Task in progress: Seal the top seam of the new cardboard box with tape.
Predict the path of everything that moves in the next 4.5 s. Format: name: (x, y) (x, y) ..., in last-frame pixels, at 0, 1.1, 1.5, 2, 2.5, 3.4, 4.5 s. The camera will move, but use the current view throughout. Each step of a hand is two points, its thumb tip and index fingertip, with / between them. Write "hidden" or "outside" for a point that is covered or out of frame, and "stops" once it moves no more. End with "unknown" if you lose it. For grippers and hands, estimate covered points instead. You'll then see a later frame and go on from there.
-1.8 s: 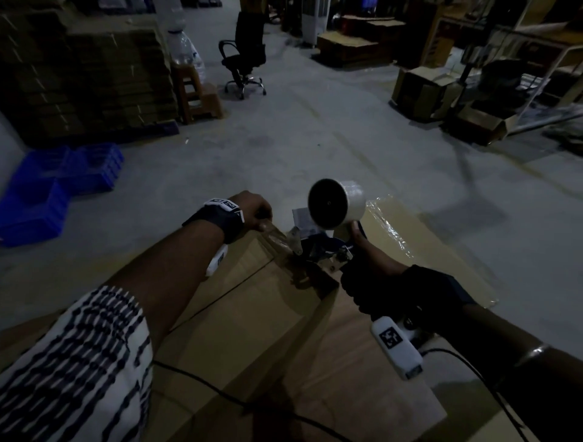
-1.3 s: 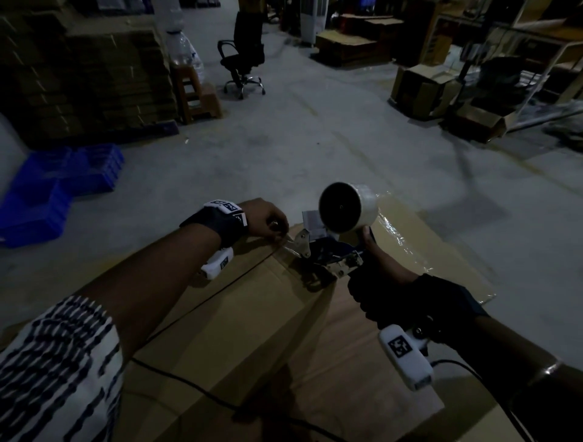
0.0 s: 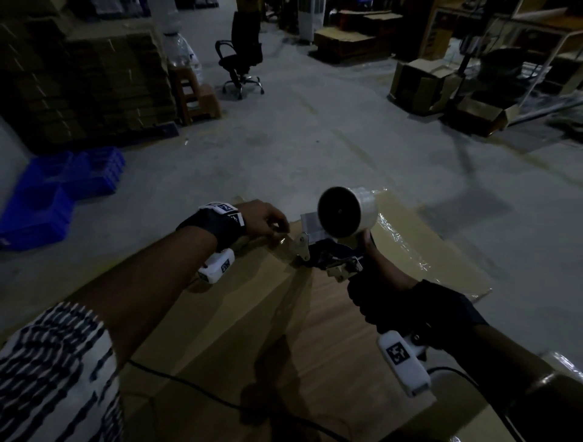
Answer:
handheld tape dispenser: (339, 240) (334, 240) (327, 234) (334, 243) (337, 250) stops
long brown cardboard box: (182, 314) (159, 294) (143, 292) (151, 279) (150, 278) (165, 285) (168, 292)
left hand: (277, 234)/(286, 229) (268, 227)/(273, 219) (278, 228)/(283, 221) (284, 228)/(284, 225) (300, 231)/(296, 227) (297, 232)/(301, 227) (296, 237)/(296, 236)
right hand: (362, 227)/(368, 287) (353, 233)/(359, 288) (341, 224)/(347, 273) (351, 235)/(354, 286) (355, 245)/(339, 293) (353, 245)/(331, 270) (353, 243)/(346, 280)

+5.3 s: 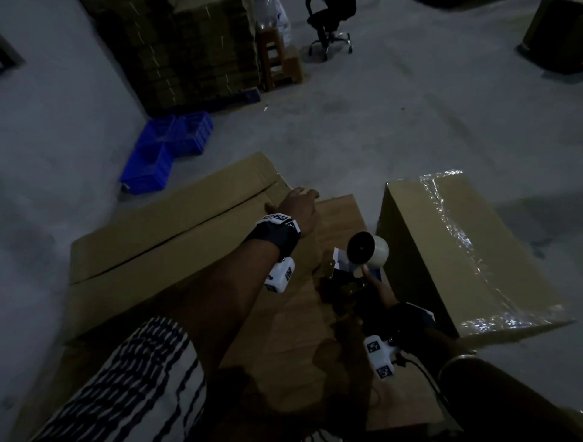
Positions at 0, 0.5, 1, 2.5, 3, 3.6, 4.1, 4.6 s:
handheld tape dispenser: (359, 264) (359, 277) (355, 278) (349, 291) stops
long brown cardboard box: (187, 251) (171, 261) (163, 265) (140, 273) (151, 264) (158, 270) (166, 261) (170, 261)
left hand: (314, 210)/(316, 198) (297, 239)/(308, 239) (291, 261)/(274, 216) (269, 231)/(269, 221) (267, 226)/(262, 183) (263, 223)/(263, 178) (264, 208)/(271, 175) (264, 210)/(277, 184)
right hand: (366, 268)/(359, 276) (350, 279)/(350, 285) (354, 275)/(372, 281) (267, 271)/(278, 261) (268, 256)/(266, 241) (288, 217)/(275, 204) (268, 216)/(270, 202) (270, 215)/(274, 211)

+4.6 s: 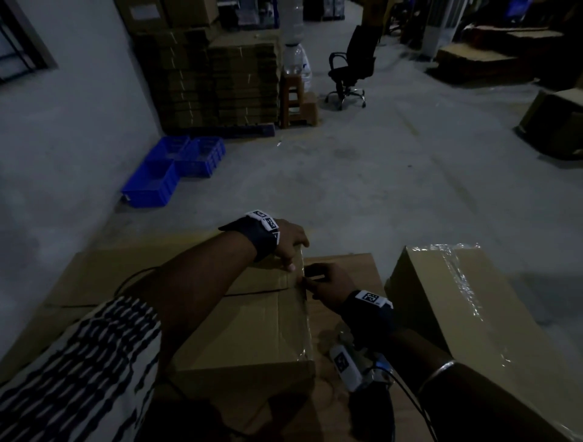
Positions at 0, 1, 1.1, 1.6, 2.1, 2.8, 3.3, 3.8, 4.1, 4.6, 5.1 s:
long brown cardboard box: (182, 314) (149, 329) (149, 332) (159, 328) (173, 330) (174, 323) (163, 320) (171, 318) (168, 319) (163, 324) (172, 330)
left hand: (293, 269)/(307, 241) (203, 307)/(214, 279) (188, 318)/(197, 285) (182, 333)/(188, 293) (195, 308)/(198, 294) (195, 303)/(188, 291) (196, 302)/(185, 288) (185, 293)/(183, 284) (193, 303)/(185, 285) (184, 309)/(175, 288) (148, 326)/(153, 302)
right hand: (299, 277)/(302, 271) (236, 324)/(282, 285) (228, 328)/(279, 285) (238, 321)/(274, 274) (231, 326)/(271, 308) (224, 333)/(237, 305) (213, 316)/(231, 302) (254, 307)/(264, 296) (236, 311)/(248, 301) (231, 312)/(232, 303) (205, 315)/(209, 303)

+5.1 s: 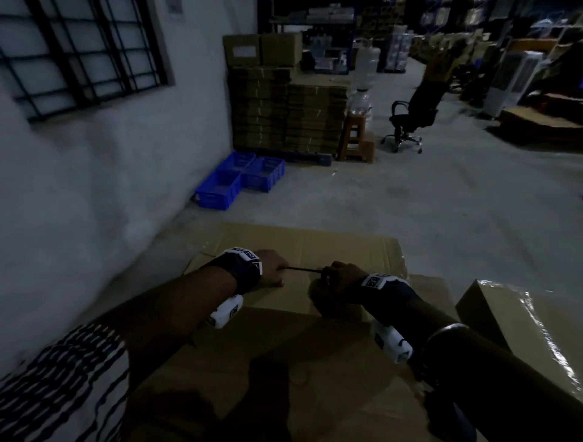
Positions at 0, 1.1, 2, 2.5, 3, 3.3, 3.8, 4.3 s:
long brown cardboard box: (296, 290) (277, 285) (269, 283) (272, 283) (267, 281) (266, 283) (273, 284) (264, 273)
left hand: (285, 280)/(283, 265) (217, 262)/(219, 245) (204, 272)/(212, 256) (186, 263)/(205, 247) (188, 263)/(205, 246) (187, 265)/(205, 247) (187, 264)/(206, 247) (174, 279)/(188, 260)
right hand: (325, 283)/(323, 277) (325, 285)/(348, 265) (226, 274)/(256, 264) (207, 285)/(244, 262) (189, 295)/(210, 270) (172, 294)/(199, 270) (179, 301)/(207, 271) (187, 312)/(196, 277)

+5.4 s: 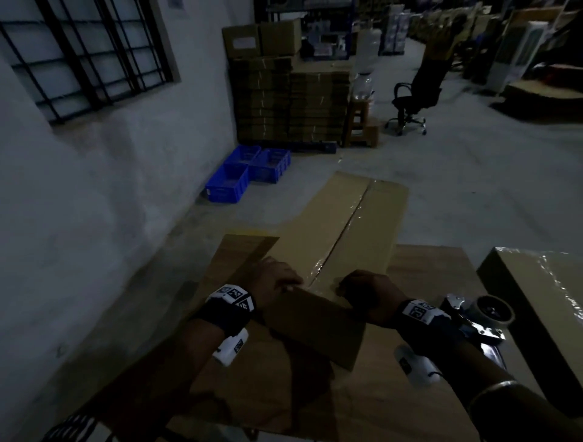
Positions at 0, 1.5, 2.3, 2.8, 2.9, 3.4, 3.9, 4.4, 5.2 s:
long brown cardboard box: (339, 251) (330, 241) (329, 241) (330, 242) (330, 242) (331, 244) (333, 244) (332, 243) (340, 242)
left hand: (289, 288)/(300, 283) (280, 272)/(278, 251) (271, 271)/(266, 263) (273, 269)/(268, 266) (272, 269)/(268, 264) (274, 268)/(274, 267) (274, 268)/(265, 280) (267, 269)/(263, 286) (305, 254)/(297, 256)
right hand: (350, 317)/(342, 299) (350, 297)/(348, 287) (350, 298)/(351, 288) (350, 299)/(351, 288) (351, 299)/(351, 289) (352, 299)/(352, 288) (352, 298)/(353, 288) (352, 292)/(353, 286) (361, 269)/(368, 286)

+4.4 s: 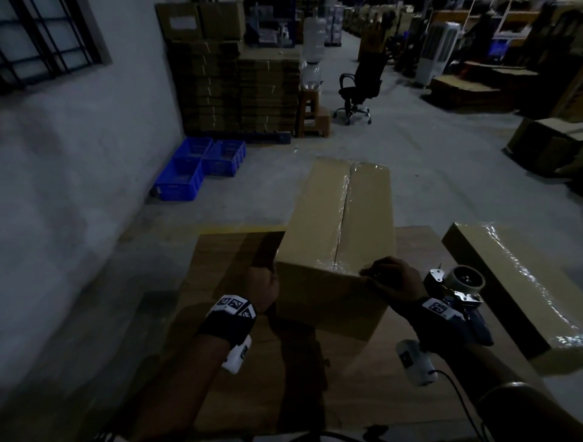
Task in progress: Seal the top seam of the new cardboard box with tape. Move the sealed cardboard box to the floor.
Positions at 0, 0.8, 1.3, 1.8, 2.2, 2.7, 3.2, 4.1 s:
long brown cardboard box: (339, 233) (340, 231) (378, 210) outside outside outside outside outside
left hand: (274, 267)/(270, 286) (307, 247)/(293, 250) (336, 219)/(316, 210) (544, 272)/(516, 259) outside outside outside outside
right hand: (364, 279)/(363, 273) (366, 256)/(374, 271) (412, 244)/(421, 259) outside outside outside outside outside

